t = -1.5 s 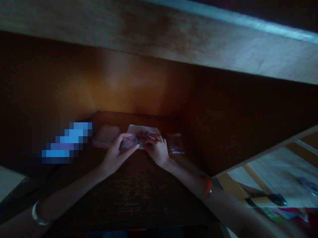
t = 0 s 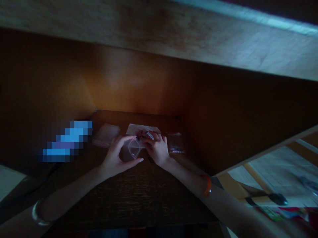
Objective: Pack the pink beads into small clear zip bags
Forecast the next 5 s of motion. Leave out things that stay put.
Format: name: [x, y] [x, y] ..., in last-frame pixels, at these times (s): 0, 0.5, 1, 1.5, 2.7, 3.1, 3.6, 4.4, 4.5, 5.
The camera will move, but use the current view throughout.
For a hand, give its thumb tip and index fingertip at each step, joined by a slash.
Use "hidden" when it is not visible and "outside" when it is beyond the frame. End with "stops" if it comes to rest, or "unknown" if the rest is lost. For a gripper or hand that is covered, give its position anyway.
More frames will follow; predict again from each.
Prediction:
small clear zip bag: [132, 149] [134, 149] [132, 147] [125, 142] [132, 149] [133, 148] [133, 147] [123, 143] stops
left hand: [140, 158]/[135, 138] [141, 154]/[136, 138] [140, 152]/[135, 136] [131, 141]/[128, 132] [140, 155]/[136, 139] [141, 155]/[137, 139] [140, 154]/[137, 139] [128, 137]/[128, 130] [128, 137]/[129, 130] [130, 138]/[130, 131]
right hand: [145, 144]/[143, 143] [147, 141]/[145, 138] [145, 142]/[143, 132] [144, 146]/[140, 140] [142, 144]/[139, 144] [149, 137]/[146, 134] [149, 138]/[144, 134] [142, 145]/[139, 143] [141, 146]/[138, 144] [142, 144]/[141, 141]

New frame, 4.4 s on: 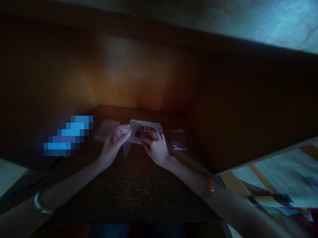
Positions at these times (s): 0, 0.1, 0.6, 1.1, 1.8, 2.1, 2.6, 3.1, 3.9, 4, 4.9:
small clear zip bag: [124, 139] [124, 139] [125, 139] [129, 141] [130, 141] [130, 142] [130, 144] [129, 144] [139, 155] [140, 156] [132, 142]
left hand: [129, 133]/[129, 126] [129, 133]/[130, 126] [131, 134]/[131, 126] [138, 143]/[132, 131] [139, 145]/[136, 134] [139, 146]/[137, 133] [133, 137]/[137, 131] [136, 142]/[137, 136] [143, 165]/[146, 144] [144, 165]/[147, 147] [138, 144]/[137, 134]
right hand: [144, 141]/[140, 140] [143, 142]/[139, 140] [143, 141]/[143, 138] [143, 141]/[140, 138] [144, 141]/[140, 138] [143, 142]/[140, 140] [143, 142]/[141, 141] [143, 142]/[141, 141] [142, 143]/[140, 140] [142, 143]/[140, 139] [151, 135]/[149, 133]

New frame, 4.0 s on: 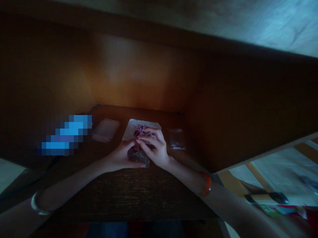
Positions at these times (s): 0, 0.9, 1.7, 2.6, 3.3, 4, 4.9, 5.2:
small clear zip bag: [139, 155] [131, 141] [133, 145] [128, 140] [128, 141] [133, 141] [135, 141] [137, 140]
left hand: [143, 164]/[146, 146] [137, 143]/[136, 133] [138, 148]/[141, 136] [131, 136]/[133, 129] [131, 136]/[134, 129] [139, 148]/[139, 134] [131, 133]/[131, 134] [131, 134]/[131, 135]
right hand: [141, 142]/[139, 138] [150, 134]/[147, 133] [144, 139]/[139, 135] [143, 139]/[139, 133] [144, 139]/[142, 137] [144, 139]/[140, 134] [145, 136]/[144, 127] [145, 134]/[143, 135]

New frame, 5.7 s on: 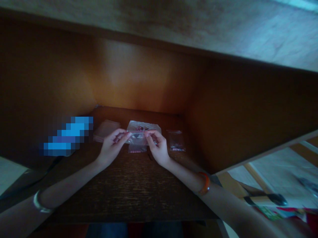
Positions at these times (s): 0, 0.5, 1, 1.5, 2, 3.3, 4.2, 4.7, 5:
small clear zip bag: [138, 141] [137, 143] [137, 145] [136, 150] [135, 151] [137, 152] [172, 139] [177, 141] [178, 140]
left hand: [131, 134]/[130, 135] [131, 135]/[130, 137] [133, 138]/[134, 138] [136, 141]/[137, 140] [135, 141]/[136, 141] [135, 142]/[137, 143] [138, 143]/[140, 139] [136, 143]/[139, 142] [136, 143]/[139, 142]
right hand: [147, 135]/[145, 135] [146, 136]/[144, 137] [143, 138]/[142, 138] [140, 140]/[139, 140] [140, 141]/[138, 141] [139, 142]/[138, 141] [174, 130]/[174, 130] [181, 132]/[178, 133] [182, 132]/[179, 132]

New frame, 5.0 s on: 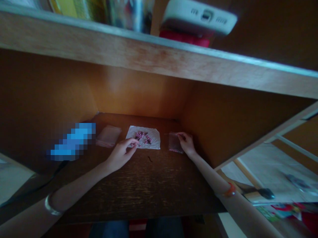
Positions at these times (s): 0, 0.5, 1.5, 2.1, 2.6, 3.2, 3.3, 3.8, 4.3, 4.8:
small clear zip bag: hidden hidden hidden [107, 127] [135, 140] [142, 142] [143, 142] [156, 134] [155, 135] [145, 140]
bunch of spare clear zip bags: hidden hidden hidden [104, 128] [128, 141] [129, 152] [130, 152] [129, 135] [109, 135] [109, 136]
left hand: [138, 146]/[140, 145] [133, 142]/[135, 142] [120, 138]/[117, 131] [109, 128]/[110, 124] [129, 140]/[131, 139] [131, 139]/[132, 139] [131, 138]/[133, 139] [125, 132]/[125, 126] [108, 140]/[105, 127] [139, 145]/[141, 150]

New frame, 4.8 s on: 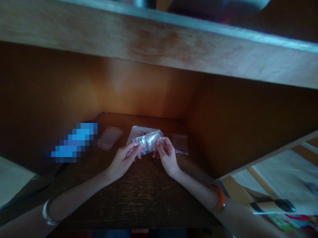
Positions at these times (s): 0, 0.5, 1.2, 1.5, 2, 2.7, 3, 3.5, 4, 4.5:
small clear zip bag: [148, 142] [148, 151] [142, 147] [144, 155] [142, 154] [142, 160] [141, 160] [143, 158] [144, 156] [146, 153]
left hand: [142, 148]/[143, 153] [145, 155]/[141, 166] [144, 156]/[136, 167] [145, 163]/[138, 172] [146, 165]/[141, 172] [142, 162]/[136, 174] [141, 165]/[135, 175] [140, 164]/[137, 172] [141, 163]/[136, 173] [143, 158]/[142, 162]
right hand: [157, 142]/[158, 141] [157, 145]/[159, 140] [153, 147]/[153, 148] [143, 162]/[147, 169] [146, 161]/[144, 167] [144, 163]/[143, 168] [143, 167]/[144, 171] [143, 165]/[144, 169] [144, 165]/[145, 168] [146, 162]/[144, 165]

